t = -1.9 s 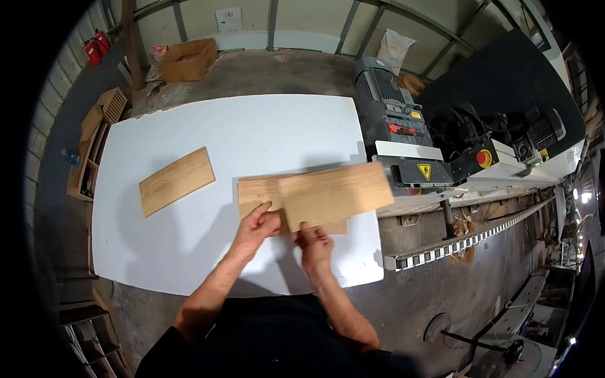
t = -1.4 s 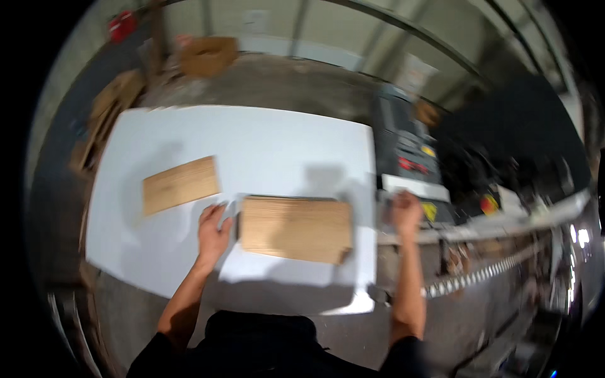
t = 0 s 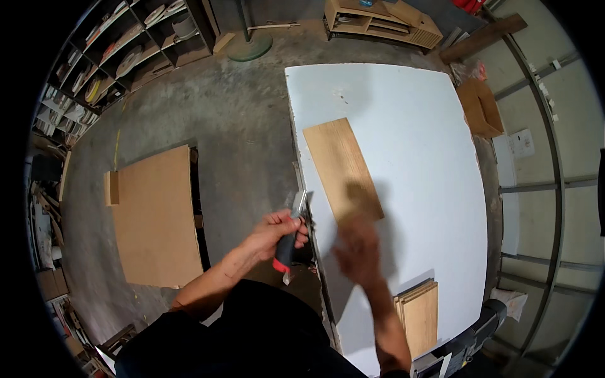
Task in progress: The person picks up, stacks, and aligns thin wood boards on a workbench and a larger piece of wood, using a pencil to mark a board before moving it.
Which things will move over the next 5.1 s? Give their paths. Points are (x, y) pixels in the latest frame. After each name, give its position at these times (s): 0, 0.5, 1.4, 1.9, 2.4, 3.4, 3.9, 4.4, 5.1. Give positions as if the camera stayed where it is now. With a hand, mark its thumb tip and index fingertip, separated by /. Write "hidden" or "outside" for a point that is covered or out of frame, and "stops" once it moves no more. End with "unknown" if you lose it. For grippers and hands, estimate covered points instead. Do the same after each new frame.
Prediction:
red and black utility knife: (288, 238) (272, 144) (258, 160) (259, 171) (249, 144) (267, 236) (257, 182) (287, 112) (331, 114)
thin oak-grain board: (342, 172) (320, 177) (312, 176) (314, 176) (312, 176) (312, 175) (315, 176) (317, 172) (421, 315)
left hand: (298, 219)/(302, 222) (278, 144)/(282, 130) (272, 135)/(276, 123) (278, 177)/(296, 163) (269, 142)/(287, 126) (291, 250)/(310, 242) (287, 193)/(305, 182) (298, 116)/(314, 103) (409, 277)/(411, 273)
right hand: (335, 247)/(343, 230) (320, 241)/(343, 201) (313, 240)/(333, 203) (312, 237)/(334, 202) (314, 236)/(334, 200) (317, 233)/(336, 199) (317, 235)/(336, 200) (295, 217)/(333, 188) (389, 343)/(428, 327)

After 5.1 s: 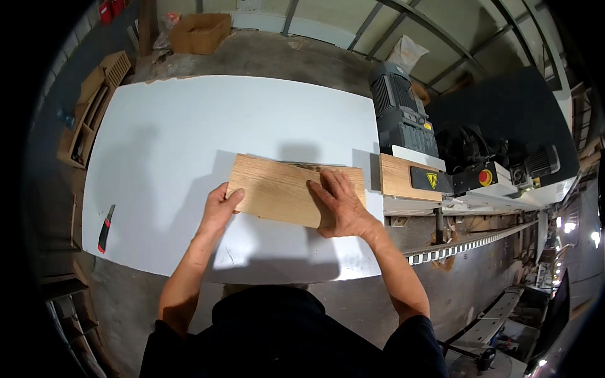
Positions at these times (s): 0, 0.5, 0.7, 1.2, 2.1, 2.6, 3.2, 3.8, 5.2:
stack of thin wood boards: (301, 192) (307, 193) (308, 194) (301, 199) (293, 206) (294, 206) (294, 207) (293, 206) (297, 210)
thin oak-grain board: (288, 192) (305, 190) (305, 190) hidden hidden hidden hidden hidden hidden
thin oak-grain board: (408, 178) (408, 178) (408, 178) (408, 178) (408, 178) (408, 178) (408, 178) (408, 178) (332, 179)
left hand: (243, 195)/(246, 189) (273, 185)/(261, 186) (275, 186)/(265, 186) (260, 209)/(254, 190) (228, 184)/(233, 173) (229, 185)/(233, 173) (230, 186)/(234, 174) (229, 186)/(236, 174) (303, 191)/(312, 157)
right hand: (322, 230)/(312, 184) (349, 185)/(351, 195) (345, 189)/(349, 194) (341, 219)/(357, 194) (349, 222)/(345, 211) (348, 225)/(344, 211) (350, 227)/(345, 211) (349, 211)/(341, 211) (347, 212)/(346, 205)

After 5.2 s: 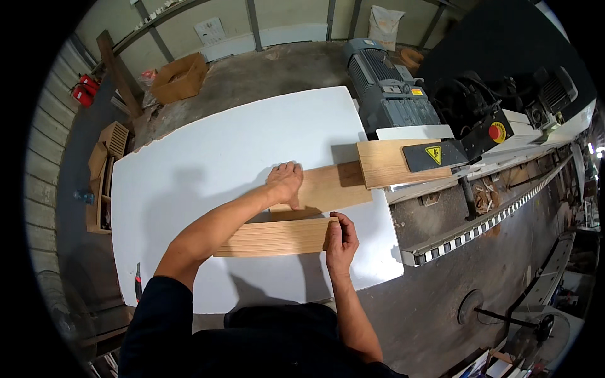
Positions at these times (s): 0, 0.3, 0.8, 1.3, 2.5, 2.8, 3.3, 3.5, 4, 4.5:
thin oak-grain board: (321, 188) (310, 187) (271, 221) hidden hidden hidden hidden hidden hidden hidden
thin oak-grain board: (403, 162) (403, 162) (403, 162) (403, 162) (403, 162) (402, 163) (316, 168) (273, 199) (264, 218) hidden
left hand: (296, 209)/(297, 171) (286, 192)/(284, 174) (241, 220)/(247, 213) (214, 247)/(222, 218) (233, 190)/(230, 174) (364, 153)/(356, 151) (265, 165)/(266, 162) (228, 195)/(225, 191) (214, 217)/(230, 210) (232, 246)/(217, 214)
right hand: (335, 224)/(335, 215) (339, 222)/(337, 214) (344, 221)/(344, 204) (359, 228)/(346, 204) (352, 231)/(338, 208) (347, 236)/(336, 210) (350, 235)/(340, 211) (350, 234)/(341, 210) (356, 230)/(345, 206) (361, 229)/(346, 208)

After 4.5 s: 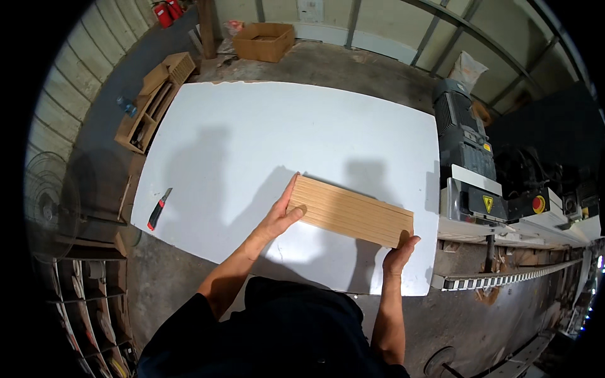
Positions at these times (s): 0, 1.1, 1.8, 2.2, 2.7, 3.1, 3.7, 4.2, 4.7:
left hand: (303, 209)/(296, 174) (333, 231)/(350, 187) (334, 230)/(350, 186) (332, 229)/(347, 186) (332, 231)/(346, 182) (276, 199)/(292, 176) unknown

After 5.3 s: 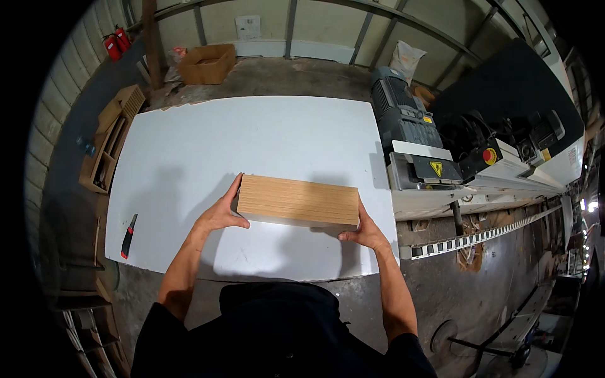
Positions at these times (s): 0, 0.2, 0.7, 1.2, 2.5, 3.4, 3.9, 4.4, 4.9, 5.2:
stack of thin wood boards: (298, 200) (298, 201) (300, 201) (298, 200) (310, 269) outside outside outside outside outside
left hand: (250, 228)/(243, 174) (249, 226)/(245, 175) (246, 226)/(243, 178) (240, 220)/(243, 175) (246, 243)/(276, 203) outside outside outside outside outside
right hand: (339, 241)/(356, 191) (339, 241)/(352, 191) (330, 236)/(355, 192) (331, 232)/(349, 190) (321, 312)/(360, 286) outside outside outside outside outside

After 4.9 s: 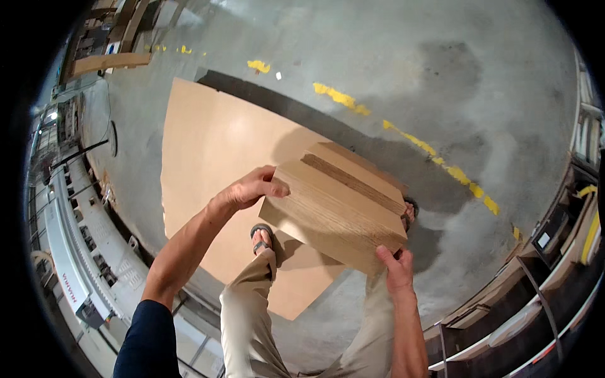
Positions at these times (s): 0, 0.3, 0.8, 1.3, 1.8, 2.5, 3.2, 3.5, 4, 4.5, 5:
stack of thin wood boards: (333, 217) (338, 213) (341, 208) (343, 207) (329, 205) (326, 200) (346, 204) (343, 210) (348, 206) (340, 208) (335, 210)
left hand: (283, 193)/(291, 179) (290, 194)/(297, 178) (295, 188)/(302, 176) (296, 187)/(305, 173) (249, 197)/(285, 198) (303, 197)/(305, 183) (300, 189)/(290, 170) (302, 198)/(303, 178) (300, 192)/(296, 181) (315, 249)/(332, 231) (355, 242)/(357, 230)
right hand: (379, 248)/(384, 235) (385, 247)/(388, 235) (388, 243)/(391, 231) (389, 243)/(393, 232) (359, 193)/(378, 159) (315, 174)/(326, 158) (454, 191)/(434, 198) (424, 240)/(398, 228) (388, 242)/(385, 229) (385, 235)/(399, 195) (381, 231)/(392, 196)

